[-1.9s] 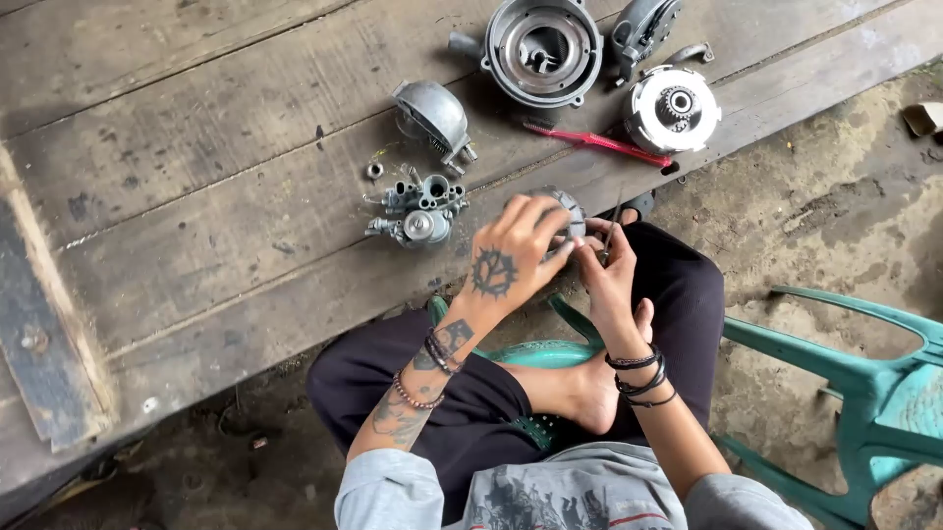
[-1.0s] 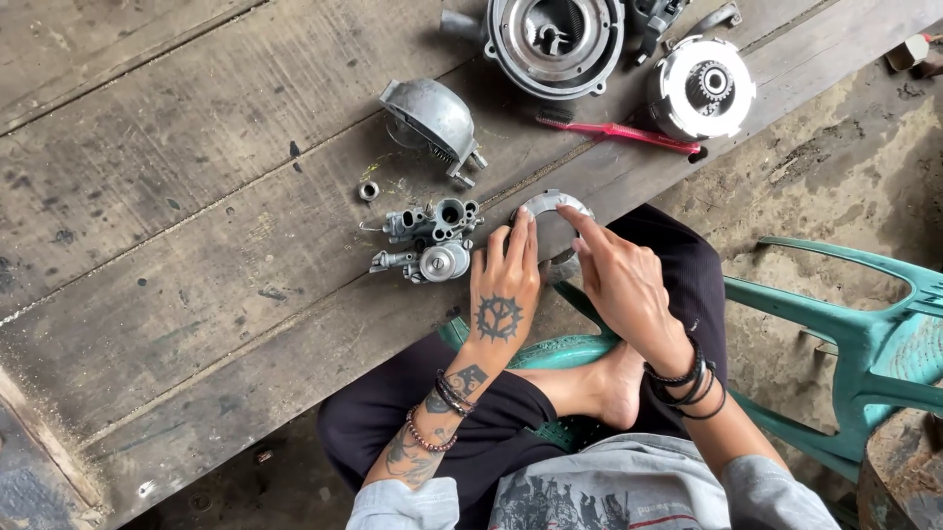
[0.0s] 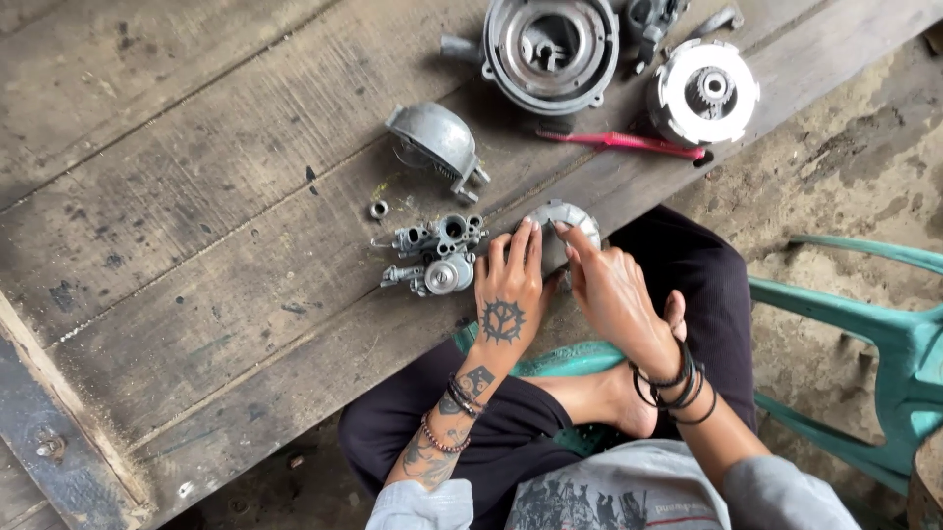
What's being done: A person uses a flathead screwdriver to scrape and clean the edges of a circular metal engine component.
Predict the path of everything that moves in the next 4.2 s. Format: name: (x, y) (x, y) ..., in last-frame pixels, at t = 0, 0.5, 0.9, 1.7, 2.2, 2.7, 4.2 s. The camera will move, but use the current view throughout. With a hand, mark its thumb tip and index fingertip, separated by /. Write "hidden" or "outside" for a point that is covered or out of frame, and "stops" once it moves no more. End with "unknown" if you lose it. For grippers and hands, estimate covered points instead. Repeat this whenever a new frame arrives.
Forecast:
flathead screwdriver with blue and yellow handle: (555, 224) (555, 222) (556, 228) hidden hidden hidden (612, 302)
right hand: (573, 258)/(561, 235) (568, 250)/(558, 232) (576, 252)/(562, 244) (566, 245)/(556, 234) (564, 251)/(555, 239) (567, 248)/(556, 234) (565, 237)/(550, 223)

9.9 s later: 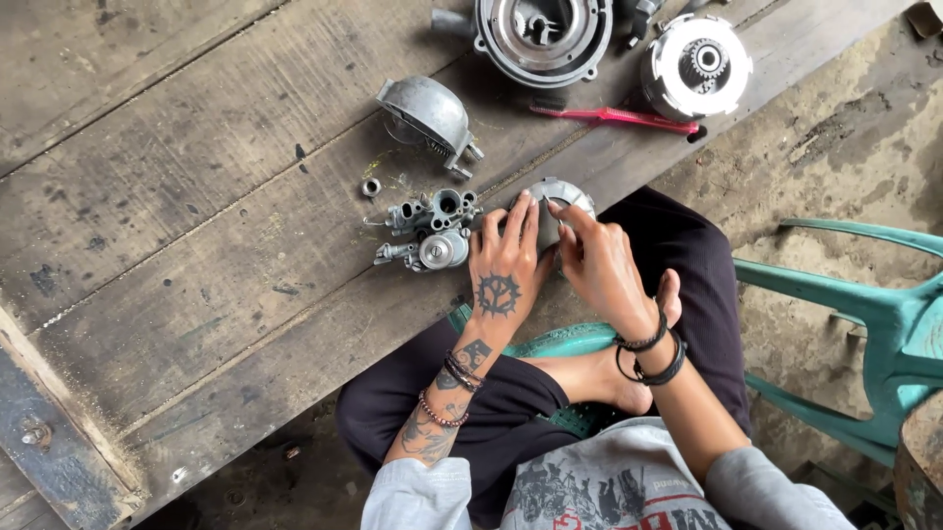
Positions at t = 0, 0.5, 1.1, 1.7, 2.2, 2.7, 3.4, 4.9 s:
gray metal clutch plate ring: (551, 222) (551, 222) (551, 220) (551, 221) (550, 222) (551, 227) (555, 229) (696, 387)
flathead screwdriver with blue and yellow handle: (548, 203) (546, 200) (547, 200) (549, 205) (547, 198) (548, 195) (616, 249) (786, 376)
left hand: (554, 241)/(532, 201) (554, 241)/(530, 202) (549, 245)/(530, 201) (550, 245)/(531, 201) (548, 247)/(531, 202) (555, 248)/(533, 208) (581, 259)/(537, 203) (698, 428)/(685, 411)
right hand: (563, 231)/(551, 217) (562, 227)/(550, 211) (561, 226)/(549, 210) (560, 235)/(547, 216) (558, 222)/(546, 209) (559, 223)/(548, 204) (618, 248)/(607, 218) (772, 382)/(750, 348)

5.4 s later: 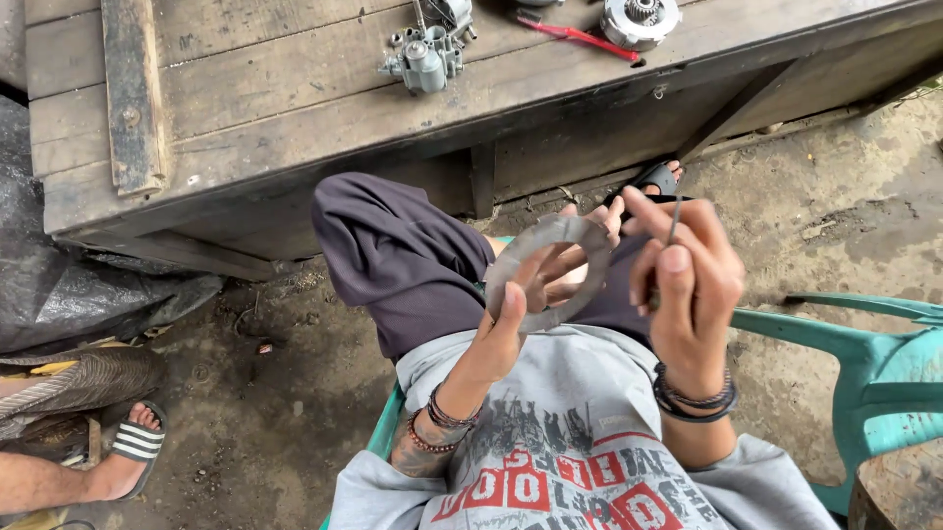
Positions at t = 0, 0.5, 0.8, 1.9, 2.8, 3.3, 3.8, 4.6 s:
gray metal clutch plate ring: (548, 274) (607, 332) (591, 344) (606, 351) (687, 413) (691, 413) (681, 420) (683, 424)
flathead screwdriver with blue and yellow handle: (666, 250) (677, 358) (662, 373) (880, 383) (930, 529) outside outside outside
left hand: (509, 286)/(585, 229) (581, 397)/(628, 262) (558, 441)/(609, 284) (574, 392)/(650, 340) (613, 493)/(699, 470) (683, 448)/(750, 413) (669, 483)/(741, 354) (648, 517)/(740, 352)
right hand: (683, 246)/(635, 196) (646, 335)/(645, 299) (631, 345)/(625, 318) (843, 369)/(818, 344) (852, 482)/(786, 432) (801, 464)/(775, 449) (760, 455)/(756, 447) (768, 458)/(754, 436)

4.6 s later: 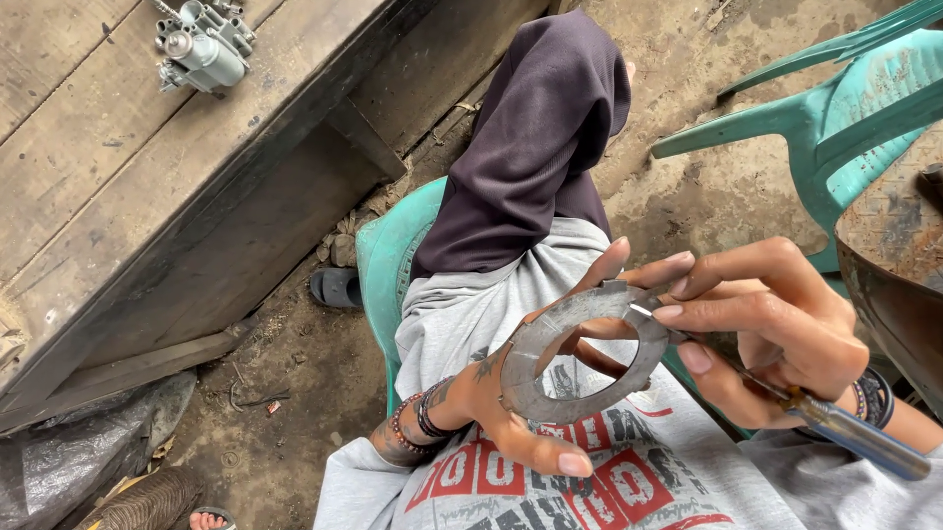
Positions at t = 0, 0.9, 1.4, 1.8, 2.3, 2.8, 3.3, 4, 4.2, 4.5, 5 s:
gray metal clutch plate ring: (585, 353) (579, 349) (582, 344) (577, 342) (579, 341) (578, 345) (577, 341) (574, 342) (587, 348) (602, 344) (599, 336)
flathead screwdriver with blue and yellow handle: (796, 397) (784, 393) (793, 383) (779, 384) (790, 374) (777, 379) (777, 379) (824, 378) (796, 404) (785, 399) (788, 393)
left hand: (588, 463)/(612, 246) (612, 422)/(633, 276) (612, 415)/(635, 270) (605, 410)/(630, 271) (607, 421)/(628, 270) (606, 423)/(627, 269) (604, 417)/(628, 268) (483, 353)/(641, 343) (504, 329)/(652, 314) (595, 410)/(658, 318) (586, 339)/(614, 275)
right hand: (692, 328)/(671, 313) (683, 322)/(675, 319) (678, 314)/(666, 306) (669, 317)/(656, 306) (667, 314)/(657, 299) (676, 307)/(666, 297) (668, 301)/(659, 303) (729, 308)/(730, 304) (673, 331)/(679, 325) (656, 336)/(677, 328) (672, 318)/(664, 308)

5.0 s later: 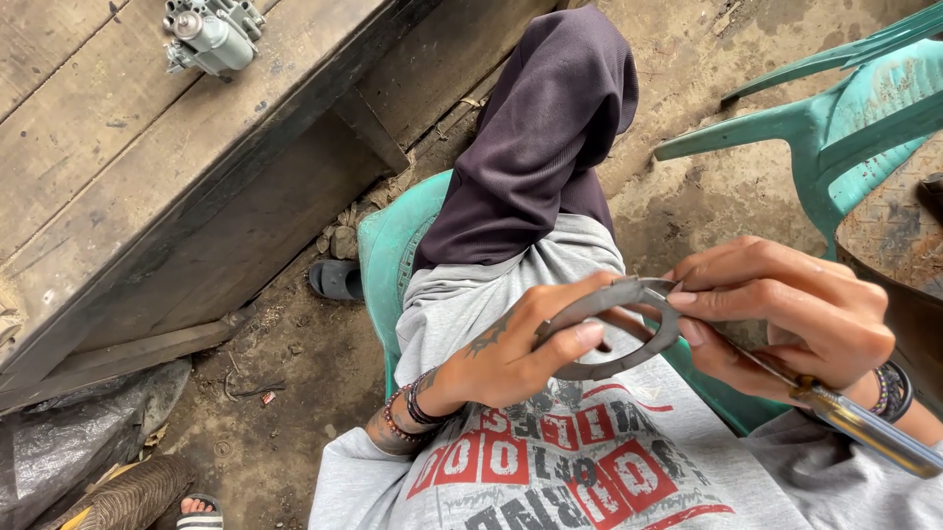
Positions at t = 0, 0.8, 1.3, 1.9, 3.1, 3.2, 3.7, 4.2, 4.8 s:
gray metal clutch plate ring: (609, 328) (606, 339) (609, 362) (613, 368) (618, 359) (624, 363) (619, 354) (626, 360) (609, 348)
flathead screwdriver with blue and yellow handle: (799, 387) (767, 399) (778, 408) (786, 413) (785, 412) (787, 411) (786, 401) (784, 393) (777, 399)
left hand: (595, 331)/(625, 268) (606, 315)/(640, 287) (605, 344)/(644, 311) (605, 349)/(651, 308) (606, 347)/(639, 317) (611, 351)/(638, 322) (607, 342)/(630, 324) (612, 353)/(637, 321) (594, 340)/(620, 314)
right hand: (683, 311)/(675, 301) (668, 312)/(674, 314) (673, 327)/(677, 327) (679, 324)/(699, 341) (682, 348)/(672, 331) (680, 334)/(675, 327) (677, 322)/(683, 321) (684, 315)/(692, 322) (671, 331)/(673, 326)

